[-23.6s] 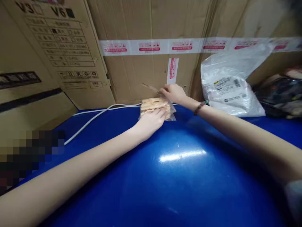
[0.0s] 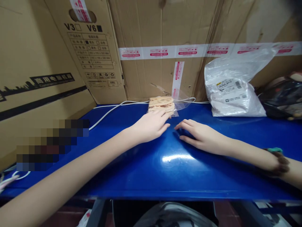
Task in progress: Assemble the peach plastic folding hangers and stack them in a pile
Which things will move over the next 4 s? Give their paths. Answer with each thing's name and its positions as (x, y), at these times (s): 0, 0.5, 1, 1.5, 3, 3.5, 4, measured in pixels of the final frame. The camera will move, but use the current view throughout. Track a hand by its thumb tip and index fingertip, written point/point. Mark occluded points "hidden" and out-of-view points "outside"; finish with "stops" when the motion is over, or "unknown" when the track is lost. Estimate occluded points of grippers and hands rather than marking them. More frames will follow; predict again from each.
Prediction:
clear plastic bag: (164, 103) (164, 103) (164, 103) (164, 103) (164, 102) (163, 100) (167, 118)
bunch of peach folding hangers: (161, 102) (161, 102) (161, 102) (161, 102) (161, 102) (161, 101) (166, 121)
left hand: (169, 125)/(169, 120) (165, 135)/(163, 123) (165, 140)/(163, 124) (165, 140)/(163, 125) (153, 100)/(149, 98) (156, 98)/(156, 99) (156, 115)/(155, 104)
right hand: (181, 137)/(176, 131) (173, 142)/(167, 123) unknown

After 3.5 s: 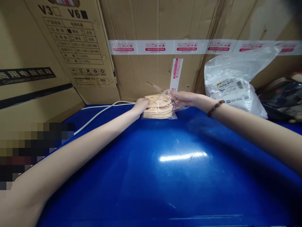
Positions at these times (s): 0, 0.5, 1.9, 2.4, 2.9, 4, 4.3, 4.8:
clear plastic bag: (159, 102) (165, 125) (154, 108) (196, 116) (264, 130) stops
bunch of peach folding hangers: (158, 102) (163, 125) (171, 153) stops
bagged pack of peach folding hangers: (158, 114) hidden hidden (158, 110) (160, 108) (161, 137) (161, 133) (163, 134)
left hand: (152, 99)/(153, 100) (152, 119)/(151, 106) (127, 96)/(122, 81) (153, 108)/(145, 112) (151, 100)/(152, 103) (146, 130)/(149, 119) (142, 122)/(146, 114) (144, 121)/(147, 109)
right hand: (166, 89)/(164, 98) (175, 112)/(165, 112) (205, 83)/(179, 107) unknown

